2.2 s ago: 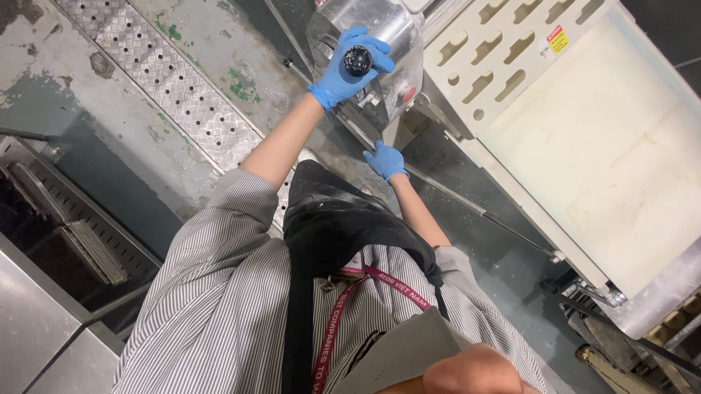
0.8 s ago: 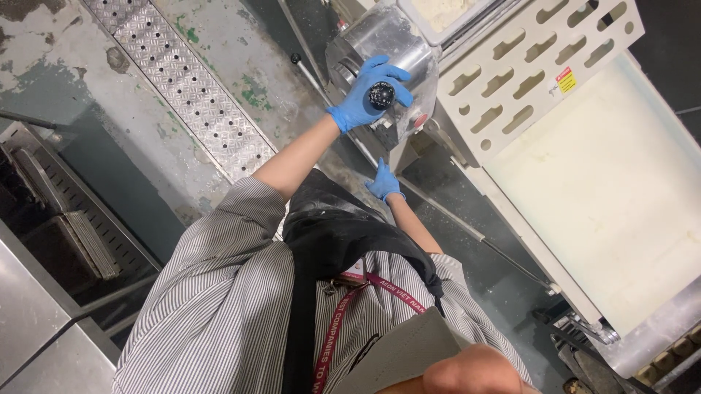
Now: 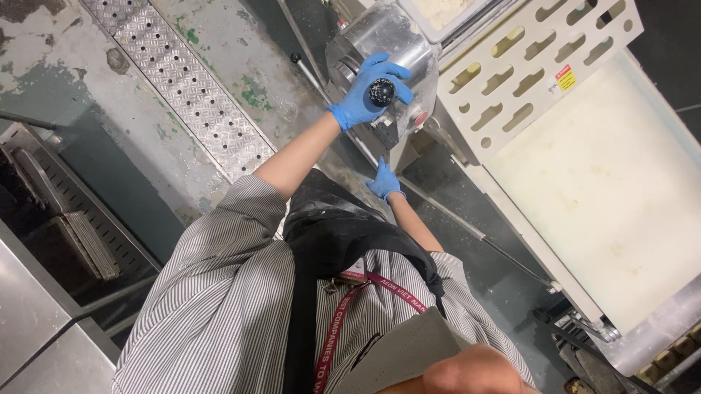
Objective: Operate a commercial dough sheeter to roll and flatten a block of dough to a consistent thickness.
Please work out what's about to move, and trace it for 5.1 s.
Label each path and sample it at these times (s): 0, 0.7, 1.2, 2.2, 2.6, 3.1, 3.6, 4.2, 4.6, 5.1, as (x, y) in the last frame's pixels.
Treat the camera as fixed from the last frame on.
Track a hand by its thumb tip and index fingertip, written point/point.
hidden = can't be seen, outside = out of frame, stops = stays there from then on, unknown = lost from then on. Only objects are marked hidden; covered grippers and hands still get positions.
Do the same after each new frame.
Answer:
left hand: (391, 95)/(405, 102) (397, 98)/(405, 102) (398, 98)/(405, 101) (390, 93)/(401, 105) (401, 106)/(402, 113) (397, 102)/(403, 106) (396, 99)/(402, 106) stops
right hand: (365, 181)/(383, 155) (366, 180)/(384, 154) (366, 180)/(384, 154) (366, 176)/(381, 159) (371, 165)/(383, 168) stops

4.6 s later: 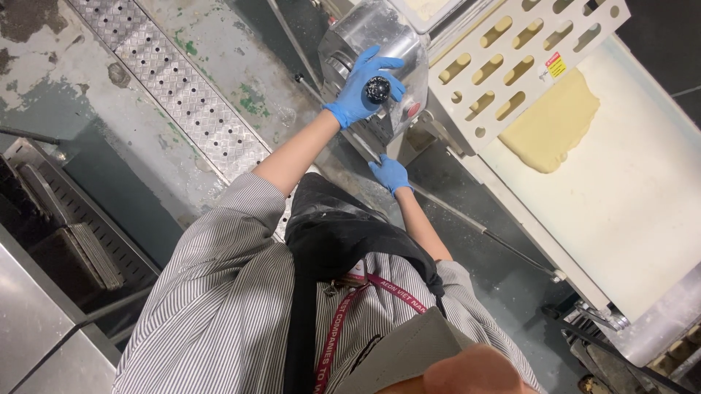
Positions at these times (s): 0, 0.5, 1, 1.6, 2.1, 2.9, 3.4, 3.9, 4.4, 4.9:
thickness lever with round black knob: (377, 90) (376, 89) (375, 89) (372, 93) (377, 103) (373, 105) (376, 104) (379, 100) stops
metal control bar with black ends: (342, 124) (341, 123) (341, 125) (337, 124) (331, 114) (329, 114) (331, 116) stops
left hand: (388, 92)/(395, 100) (386, 92)/(394, 100) (382, 93)/(392, 101) (383, 96)/(389, 103) (390, 112)/(394, 103) (388, 111)/(391, 111) (386, 112)/(391, 112) (393, 107)/(395, 106) stops
right hand: (369, 162)/(380, 160) (368, 163)/(379, 160) (367, 166)/(380, 160) (364, 165)/(378, 157) (363, 169)/(376, 156) (356, 176)/(371, 149) (359, 179)/(373, 152) (361, 177)/(377, 151) stops

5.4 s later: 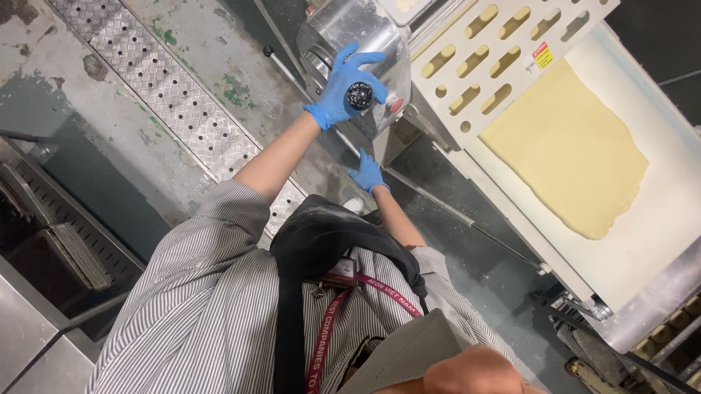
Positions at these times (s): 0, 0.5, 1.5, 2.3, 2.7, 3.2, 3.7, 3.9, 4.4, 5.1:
pale yellow dough sheet: (553, 137) (553, 137) (553, 137) (553, 137) (544, 162) (517, 141) (491, 119) (425, 72) stops
thickness lever with round black knob: (359, 95) (354, 95) (351, 101) (323, 108) (321, 109) (320, 108) (316, 107) (315, 106) (316, 105) (329, 106)
metal control bar with black ends: (317, 108) (317, 109) (325, 118) (315, 123) stops
right hand: (347, 171)/(362, 145) (348, 172)/(363, 146) (353, 157)/(364, 158) (381, 148)/(378, 143) (510, 138)/(542, 133) (502, 142)/(531, 136) (496, 143)/(526, 141) (456, 151)/(487, 141) (373, 158)/(374, 151) (356, 164)/(361, 159)

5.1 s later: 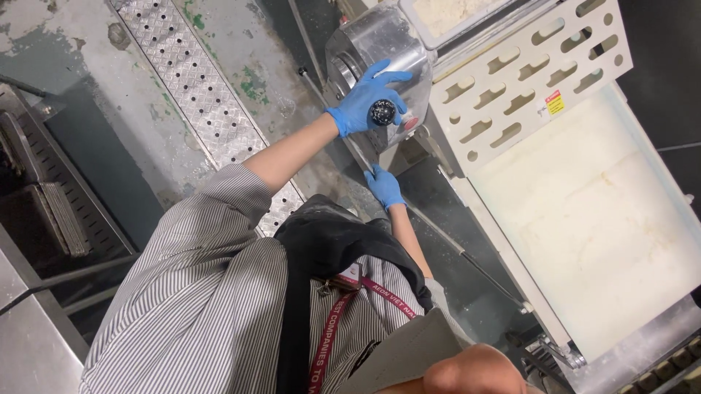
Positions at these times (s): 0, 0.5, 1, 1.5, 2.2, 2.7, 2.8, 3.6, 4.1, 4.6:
pale yellow dough sheet: (479, 97) (479, 97) (479, 97) (479, 97) (479, 97) (479, 97) (479, 97) (479, 97) (486, 168) (437, 140)
thickness lever with round black knob: (382, 112) (376, 110) (376, 108) (230, 68) stops
metal control bar with black ends: (338, 126) (333, 119) (332, 113) (341, 129) stops
left hand: (395, 119)/(396, 112) (390, 115)/(394, 110) (388, 109)/(394, 110) (344, 171)/(326, 143) (408, 206)/(402, 192) (482, 224)/(478, 190) (478, 206)/(471, 173) (459, 193)/(461, 167) (463, 197)/(462, 199) (379, 101)/(383, 96)
right hand: (365, 171)/(371, 167) (362, 171)/(370, 167) (368, 172)/(373, 169) (507, 201)/(535, 199) (534, 205)/(570, 197) (536, 197)/(576, 190) (525, 194)/(562, 184) (507, 181)/(535, 163) (522, 168)/(545, 164) (497, 81)/(524, 61)

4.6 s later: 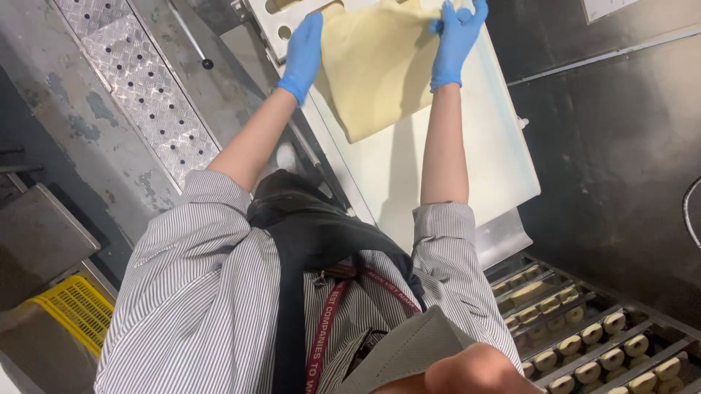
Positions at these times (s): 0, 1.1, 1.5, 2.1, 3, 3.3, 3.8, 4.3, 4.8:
pale yellow dough sheet: (378, 66) (433, 116) (424, 115) (453, 137) (439, 152) (426, 153) (401, 121) (391, 115) (395, 122)
metal control bar with black ends: (184, 26) (167, 10) outside outside outside outside outside stops
left hand: (317, 20)/(322, 15) (194, 74)/(211, 70) (324, 52)/(317, 60) (446, 130)/(461, 109) (166, 7)/(175, 27) (177, 6)/(179, 25) (349, 120)/(336, 128) (436, 124)/(446, 105) (438, 146)/(449, 129)
right hand: (444, 15)/outside (415, 155)/(450, 141) (416, 152)/(448, 139) (469, 155)/(468, 134) (442, 187)/(441, 174) (421, 178)/(417, 166) (397, 146)/(396, 142) (387, 142)/(384, 140) (391, 163)/(390, 170)

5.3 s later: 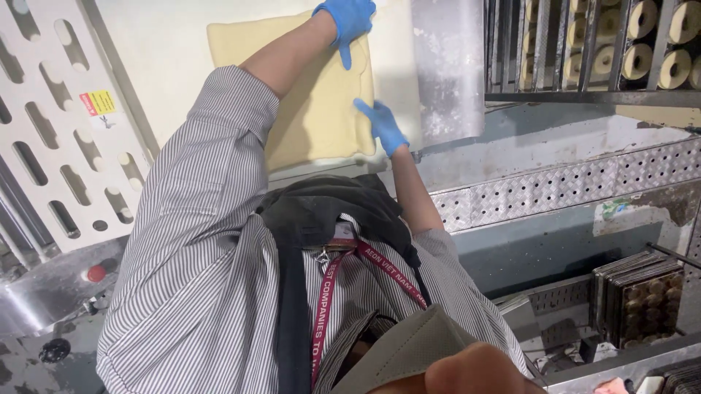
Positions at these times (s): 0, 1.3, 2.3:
pale yellow dough sheet: (298, 93) (300, 69) (311, 84)
right hand: (358, 104)/(372, 98) (352, 85)/(335, 65) (372, 87)/(379, 81)

